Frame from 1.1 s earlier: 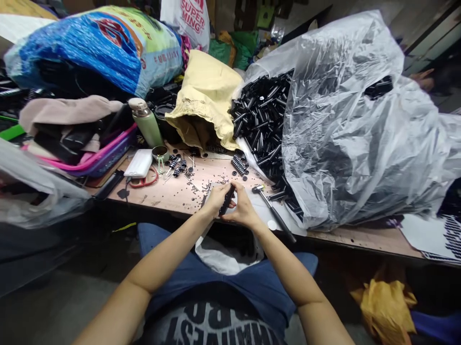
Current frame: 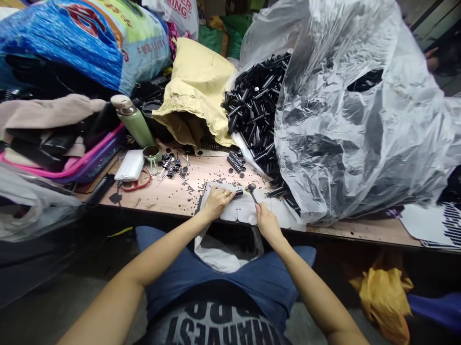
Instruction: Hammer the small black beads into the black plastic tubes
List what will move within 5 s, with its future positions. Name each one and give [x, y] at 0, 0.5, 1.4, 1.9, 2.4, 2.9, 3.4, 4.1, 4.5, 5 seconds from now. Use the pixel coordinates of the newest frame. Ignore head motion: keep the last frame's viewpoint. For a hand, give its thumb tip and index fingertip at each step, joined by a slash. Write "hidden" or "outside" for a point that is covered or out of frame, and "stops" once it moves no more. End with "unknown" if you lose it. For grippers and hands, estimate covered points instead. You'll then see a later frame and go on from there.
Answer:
small hammer with black handle: [259, 206] [252, 189] [253, 201] [264, 197] [261, 196] [265, 200] [268, 205] stops
black plastic tube: [234, 194] [234, 195] [227, 200] [238, 221] hidden hidden hidden hidden hidden hidden
black plastic tube: hidden hidden hidden hidden hidden hidden hidden hidden [208, 169] [237, 198]
strip of black beads: hidden hidden hidden hidden hidden hidden [204, 168] [199, 182] [204, 179] [206, 186]
left hand: [228, 199]/[236, 194] [229, 198]/[237, 193] [246, 217]/[239, 196] [240, 208]/[240, 191] [189, 151]/[183, 146] [183, 154]/[185, 149] [202, 156]/[203, 159] [206, 169]/[206, 171] [215, 178]/[211, 182] [212, 182]/[217, 180]
right hand: [258, 208]/[257, 212] [253, 196]/[254, 203] [248, 206]/[247, 212] [262, 200]/[264, 206] [258, 196]/[264, 201] [219, 156]/[219, 156] [208, 166]/[210, 167] [225, 152]/[226, 154] [227, 178]/[222, 183] [228, 201]/[240, 182]

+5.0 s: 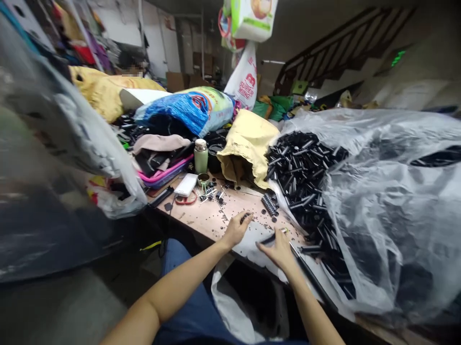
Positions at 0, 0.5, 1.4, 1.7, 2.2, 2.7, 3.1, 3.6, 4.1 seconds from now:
small hammer with black handle: [305, 269] [305, 269] [305, 269] [305, 269] [295, 268] [279, 256] [283, 255] [300, 254] [304, 264]
strip of black beads: [244, 218] [252, 230] hidden hidden hidden hidden hidden hidden hidden
strip of black beads: hidden hidden hidden hidden hidden hidden [267, 206] [270, 206] [258, 218]
left hand: [251, 216]/[253, 215] [259, 217]/[260, 225] [264, 229]/[267, 232] [260, 247]/[268, 243] [259, 249]/[268, 244] [271, 272]/[271, 246] [266, 256]/[268, 252] [268, 209]/[268, 211] [267, 208]/[265, 213]
right hand: [259, 241]/[271, 225] [256, 244]/[271, 219] [251, 253]/[262, 224] [275, 253]/[284, 240] [297, 276]/[295, 285] [278, 266]/[274, 271] [285, 264]/[285, 272] [291, 227]/[290, 225] [276, 210]/[275, 212]

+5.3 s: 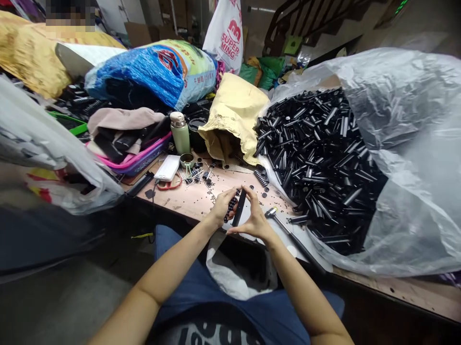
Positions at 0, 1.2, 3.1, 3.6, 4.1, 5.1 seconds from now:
small hammer with black handle: [296, 241] [289, 235] hidden hidden [286, 234] [286, 234]
black plastic tube: [238, 209] [251, 218] hidden hidden hidden hidden
left hand: [237, 188]/[242, 188] [248, 222]/[254, 216] [204, 172]/[204, 172] [214, 168]/[216, 164] [212, 169]/[215, 170] [247, 208]/[247, 196]
right hand: [228, 234]/[245, 186] [273, 229]/[281, 222] [234, 174]/[235, 173] unknown

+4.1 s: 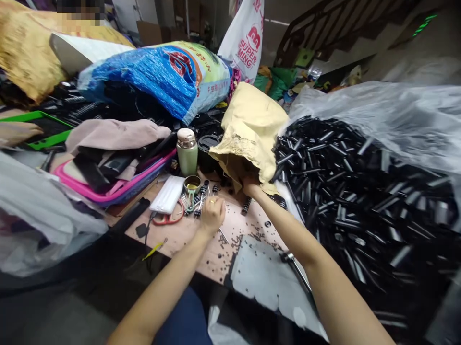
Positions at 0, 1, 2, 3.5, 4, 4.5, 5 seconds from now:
black plastic tube: hidden hidden [271, 292] [291, 301] [288, 299] [288, 301] [276, 316]
strip of black beads: hidden [264, 259] [247, 276] [254, 273] [252, 278] [253, 280] [263, 309]
left hand: [222, 203]/[225, 202] [267, 266]/[267, 247] [271, 287]/[256, 274] [256, 257]/[250, 248] [256, 276]/[250, 262] [263, 263]/[261, 254] [275, 278]/[272, 276]
right hand: [240, 185]/[242, 181] [317, 225]/[316, 219] [275, 298]/[267, 277] [277, 316]/[298, 277] [275, 315]/[297, 278] [276, 320]/[296, 279] outside/[283, 283]

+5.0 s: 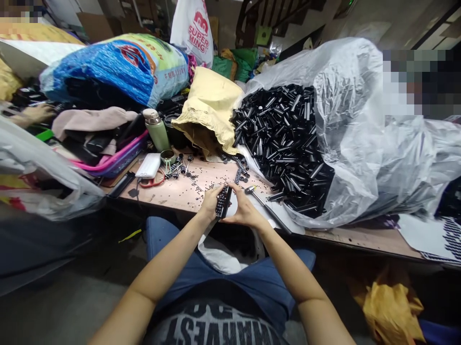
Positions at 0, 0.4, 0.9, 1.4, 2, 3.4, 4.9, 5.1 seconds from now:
small hammer with black handle: [270, 212] [270, 212] [270, 212] [264, 203] [247, 202] [256, 206] [275, 215] [275, 215]
black plastic tube: [227, 202] [226, 202] [240, 207] [237, 200] [235, 201] [236, 200] hidden hidden
left hand: [225, 184]/[227, 188] [228, 185]/[230, 193] [237, 208]/[241, 198] [237, 204]/[238, 194] [235, 202]/[238, 195] [241, 205]/[240, 204] [235, 183]/[237, 186] [234, 184]/[239, 186]
right hand: [221, 220]/[227, 182] [221, 223]/[227, 186] [237, 213]/[242, 195] [257, 209]/[260, 212] [241, 209]/[243, 208] [259, 214]/[262, 220] [231, 213]/[243, 181] [227, 217]/[242, 181]

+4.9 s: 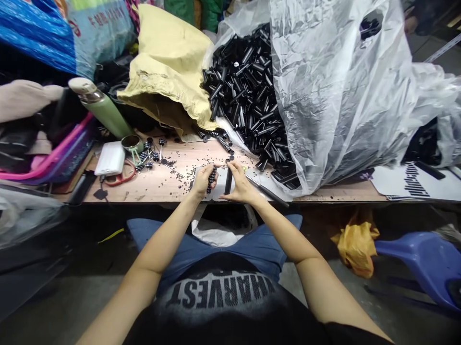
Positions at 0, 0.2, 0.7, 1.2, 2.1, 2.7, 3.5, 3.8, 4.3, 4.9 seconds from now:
small hammer with black handle: [264, 191] [264, 191] [264, 191] [264, 191] [253, 187] [234, 190] [248, 189] [256, 188] stops
strip of black beads: [212, 179] [214, 182] [220, 188] [221, 190] hidden hidden hidden hidden hidden hidden
black plastic tube: hidden hidden hidden hidden hidden hidden hidden hidden [215, 174] [222, 184]
strip of black beads: hidden hidden hidden hidden hidden [224, 146] [211, 151] [201, 176] [206, 172] [208, 181]
left hand: [217, 165]/[220, 167] [217, 165]/[222, 166] [226, 167]/[228, 172] [230, 174]/[231, 175] [237, 194]/[236, 182] [231, 186]/[233, 180] [207, 170]/[204, 166] [203, 163]/[202, 163] [220, 173]/[213, 176] [211, 166]/[216, 164]
right hand: [218, 197]/[225, 161] [214, 203]/[225, 162] [213, 206]/[225, 165] [219, 201]/[227, 169] [251, 189]/[251, 196] [237, 189]/[240, 193] [217, 159]/[222, 161] [242, 145]/[242, 140] [215, 178]/[215, 157] [214, 205]/[222, 162]

